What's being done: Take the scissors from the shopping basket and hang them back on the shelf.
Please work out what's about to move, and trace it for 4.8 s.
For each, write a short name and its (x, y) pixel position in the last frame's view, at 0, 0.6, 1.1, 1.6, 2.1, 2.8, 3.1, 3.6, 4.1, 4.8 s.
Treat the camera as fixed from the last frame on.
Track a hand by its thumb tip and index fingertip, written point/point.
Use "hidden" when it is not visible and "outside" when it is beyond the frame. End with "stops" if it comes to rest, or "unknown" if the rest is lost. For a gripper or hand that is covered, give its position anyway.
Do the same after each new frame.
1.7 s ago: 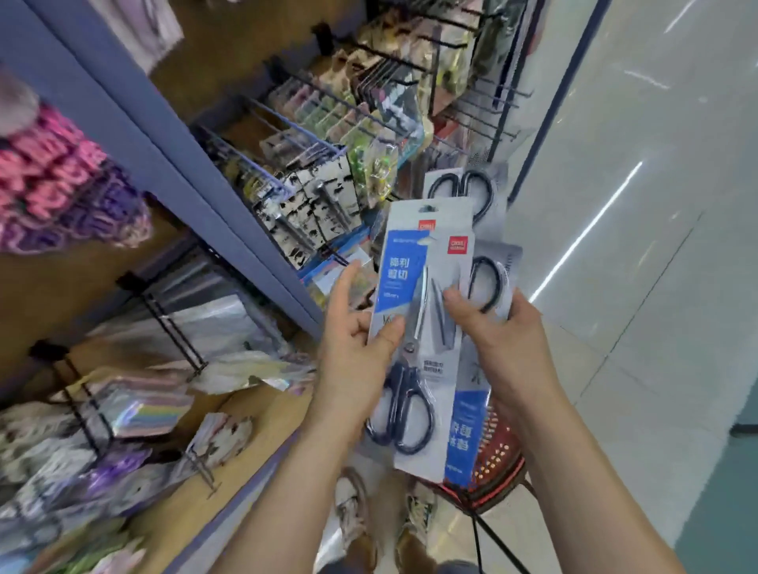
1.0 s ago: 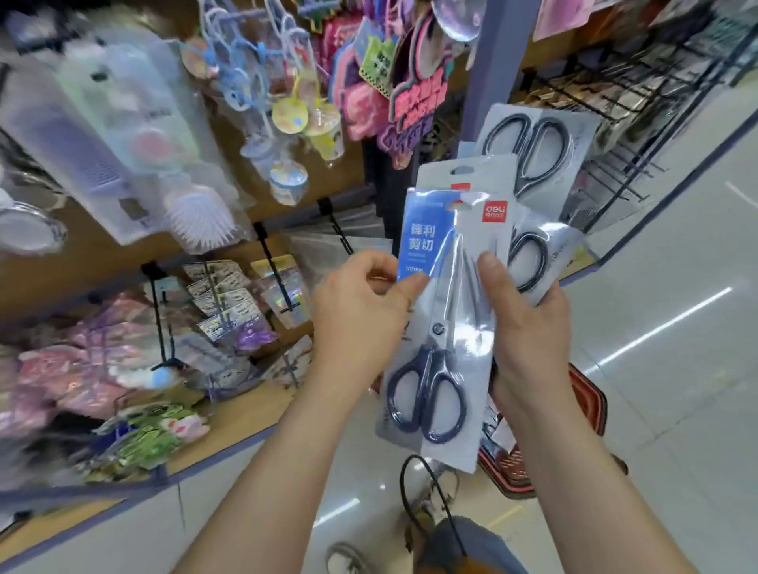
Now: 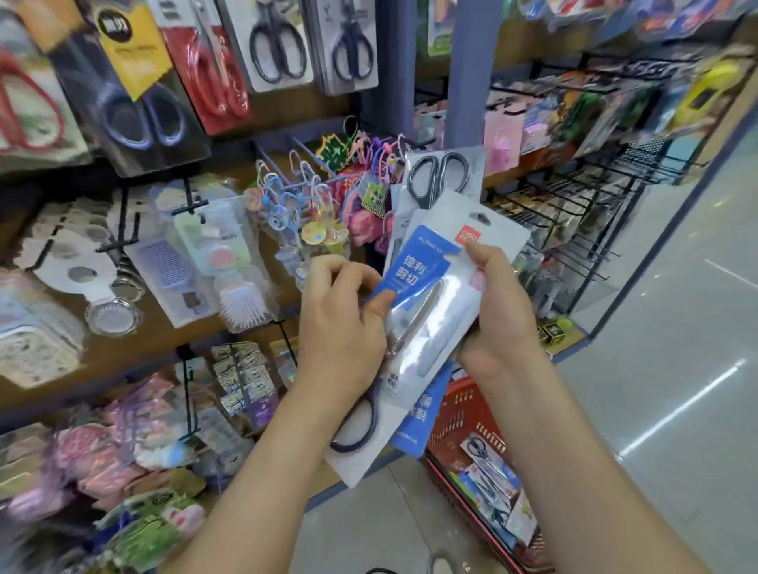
navy-handled scissors pack: (397, 349) (472, 329) (472, 299) (478, 203) (504, 165) outside outside outside outside outside
teal-handled scissors pack: (468, 237) (529, 218) (538, 230) (547, 235) (576, 177) (507, 126) (515, 84) (507, 54) (448, 68) (362, 137)
black-handled steel scissors pack: (426, 402) hidden hidden hidden hidden hidden hidden hidden hidden (385, 214)
black-bladed scissors pack: (436, 195) (516, 180) (626, 191) (637, 126) (625, 20) outside outside outside outside outside
left hand: (383, 289)/(377, 285) (463, 262)/(460, 261) (428, 300)/(419, 283) (419, 227)/(413, 239) (470, 175)/(457, 160) outside outside outside outside (341, 146)/(337, 134)
right hand: (456, 242)/(437, 250) (515, 223)/(499, 228) (587, 218)/(568, 219) (592, 192)/(573, 185) (535, 152)/(535, 148) (532, 62)/(531, 56) (540, 31)/(537, 25) (518, 26)/(510, 16) (454, 37)/(441, 36) (434, 53)/(362, 71)

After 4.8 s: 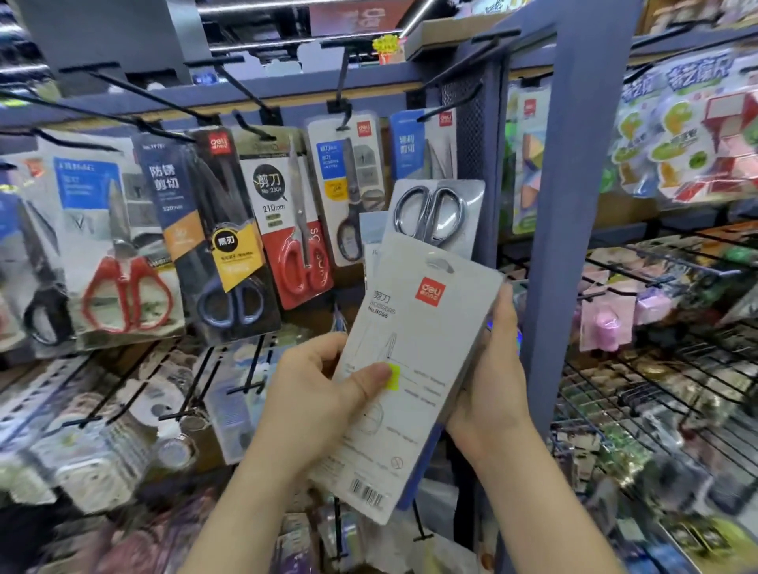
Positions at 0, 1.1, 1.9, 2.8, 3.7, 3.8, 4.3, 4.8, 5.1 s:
teal-handled scissors pack: (405, 373) (408, 328) (372, 378) (462, 192) (422, 190) stops
black-handled steel scissors pack: (424, 462) (444, 423) (447, 408) (588, 340) (511, 345) (498, 349) (446, 359) (336, 403) (330, 439)
black-bladed scissors pack: (432, 222) (456, 260) (440, 249) (584, 201) (498, 206) (493, 204) (450, 229) (359, 244) (339, 237)
pale blue small scissors pack: (372, 237) (402, 268) (387, 252) (528, 180) hidden hidden hidden (353, 277) (340, 329)
left hand: (386, 368)/(383, 357) (383, 383)/(389, 350) (337, 370)/(341, 388) (442, 191)/(430, 134) (441, 219)/(439, 215) (479, 284)/(455, 263) (412, 351)/(412, 336) (317, 365)/(340, 328) (331, 366)/(335, 322)
right hand: (498, 289)/(422, 288) (443, 327)/(429, 321) (434, 332)/(431, 319) (560, 314)/(571, 300) (516, 287)/(500, 276) (507, 289)/(491, 278) (489, 303)/(451, 312) (458, 340)/(410, 280) (337, 385)/(333, 332)

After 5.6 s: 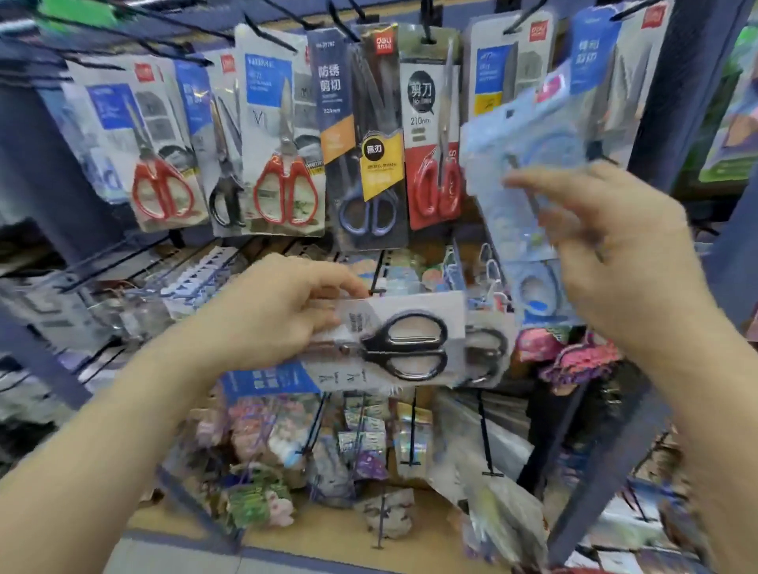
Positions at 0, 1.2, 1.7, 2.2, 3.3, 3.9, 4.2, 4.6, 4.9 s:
black-handled steel scissors pack: (349, 347) (222, 263) (142, 190) (128, 123) (108, 21) (108, 21) (108, 21) hidden hidden
black-bladed scissors pack: (480, 349) (325, 381) (367, 239) (285, 214) (249, 203) (190, 161) (187, 154) (188, 157) (216, 157)
pale blue small scissors pack: (533, 201) hidden hidden hidden hidden (251, 234) (242, 223) (223, 224) (277, 154)
left hand: (340, 319)/(376, 301) (253, 162)/(242, 164) (161, 95)/(150, 88) (124, 35)/(113, 24) (210, 84)/(204, 85) (139, 33)/(130, 27) (137, 32)/(137, 31) (165, 116)/(130, 65) (196, 152)/(169, 100)
right hand: (561, 215)/(516, 161) (345, 272)/(313, 303) (369, 179)/(385, 241) (272, 151)/(311, 205) (238, 139)/(278, 201) (233, 187)/(240, 216) (217, 164)/(232, 207) (220, 165)/(237, 206) (276, 176)/(258, 154)

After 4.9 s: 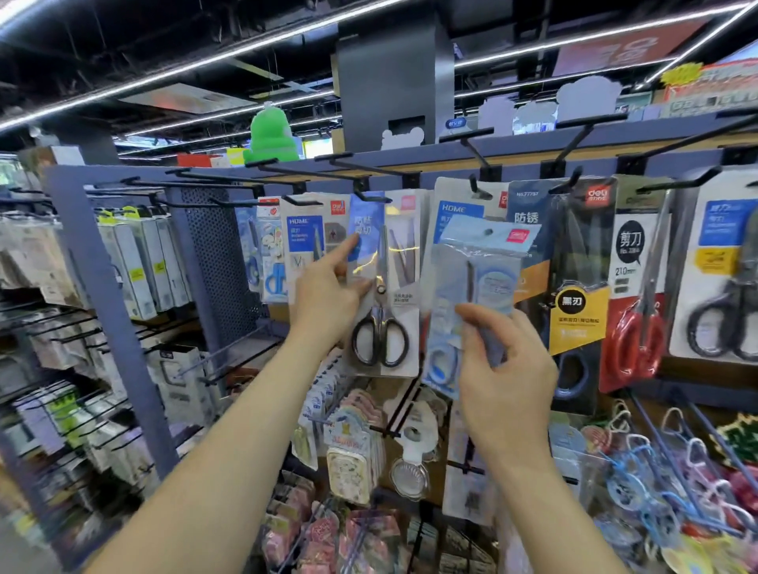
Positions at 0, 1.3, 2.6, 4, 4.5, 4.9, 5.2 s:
black-bladed scissors pack: (385, 284) (407, 298) stops
pale blue small scissors pack: (474, 305) (229, 292) (291, 252) hidden hidden hidden hidden
left hand: (368, 279)/(355, 231) (207, 221)/(201, 226) (267, 248)/(272, 212) outside outside outside outside
right hand: (466, 326)/(455, 304) (219, 324)/(212, 314) (237, 316)/(244, 285) unknown

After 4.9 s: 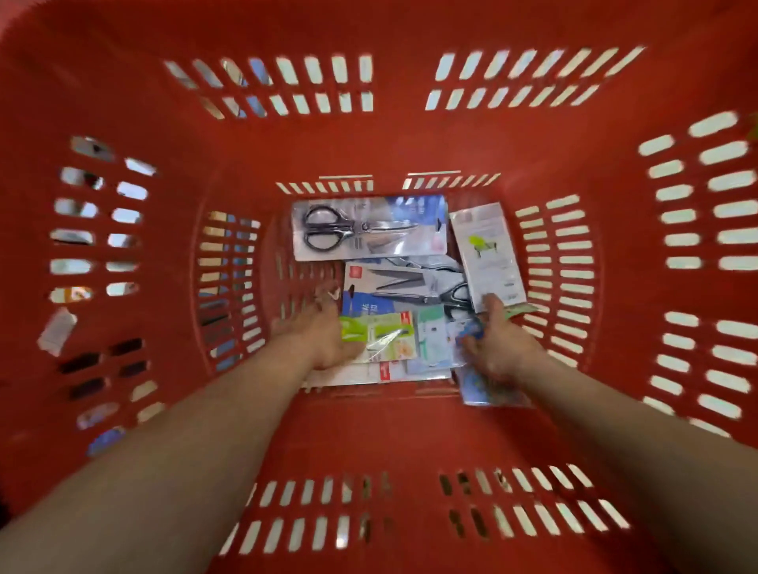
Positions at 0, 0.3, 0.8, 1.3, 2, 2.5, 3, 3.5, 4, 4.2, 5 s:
green scissors pack: (385, 337) (389, 309) (365, 277) (392, 292) hidden hidden hidden hidden hidden hidden hidden
blue cartoon scissors pack: (444, 343) (432, 337) (482, 273) (478, 275) hidden hidden hidden hidden hidden hidden hidden
left hand: (364, 346)/(327, 281) (376, 349)/(352, 303) (387, 300)/(346, 232) (404, 295)/(368, 239) unknown
right hand: (463, 334)/(494, 297) (462, 329)/(478, 281) (519, 278)/(539, 204) (513, 284)/(488, 262) unknown

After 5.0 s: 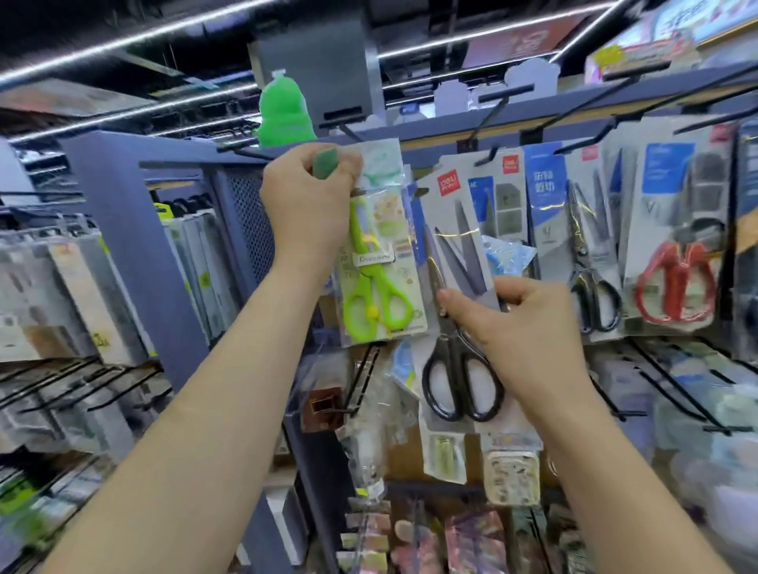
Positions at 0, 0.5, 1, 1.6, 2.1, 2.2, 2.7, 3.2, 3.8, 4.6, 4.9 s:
green scissors pack: (373, 246) (367, 238) (365, 243) (357, 209) (357, 209) (357, 209) hidden hidden hidden hidden hidden
blue cartoon scissors pack: hidden hidden hidden (406, 301) (358, 267) (352, 257) (352, 250) (369, 232) (360, 239) (383, 240) (379, 209)
black-bladed scissors pack: (459, 302) (463, 297) (468, 302) (488, 312) (472, 345) (481, 348) (470, 299) (470, 293) (466, 296) (466, 294) (425, 310)
pale blue small scissors pack: (507, 260) (504, 256) (513, 255) (549, 281) hidden hidden hidden hidden hidden hidden (441, 250)
left hand: (356, 152)/(354, 162) (362, 162)/(364, 164) (360, 183)/(359, 165) (375, 214)/(381, 230) (311, 234)/(328, 242) (294, 221)/(310, 234) (346, 161)/(341, 150) (365, 159)/(369, 156) (359, 149)/(348, 143) (369, 191)/(375, 166) (365, 189)/(373, 193)
right hand: (439, 289)/(507, 331) (440, 286)/(475, 324) (447, 289)/(480, 327) (488, 311)/(495, 327) (473, 346)/(485, 373) (481, 348)/(494, 375) (466, 290)/(490, 329) (467, 288)/(497, 328) (454, 284)/(496, 322) (457, 296)/(453, 299) (430, 324)/(418, 290)

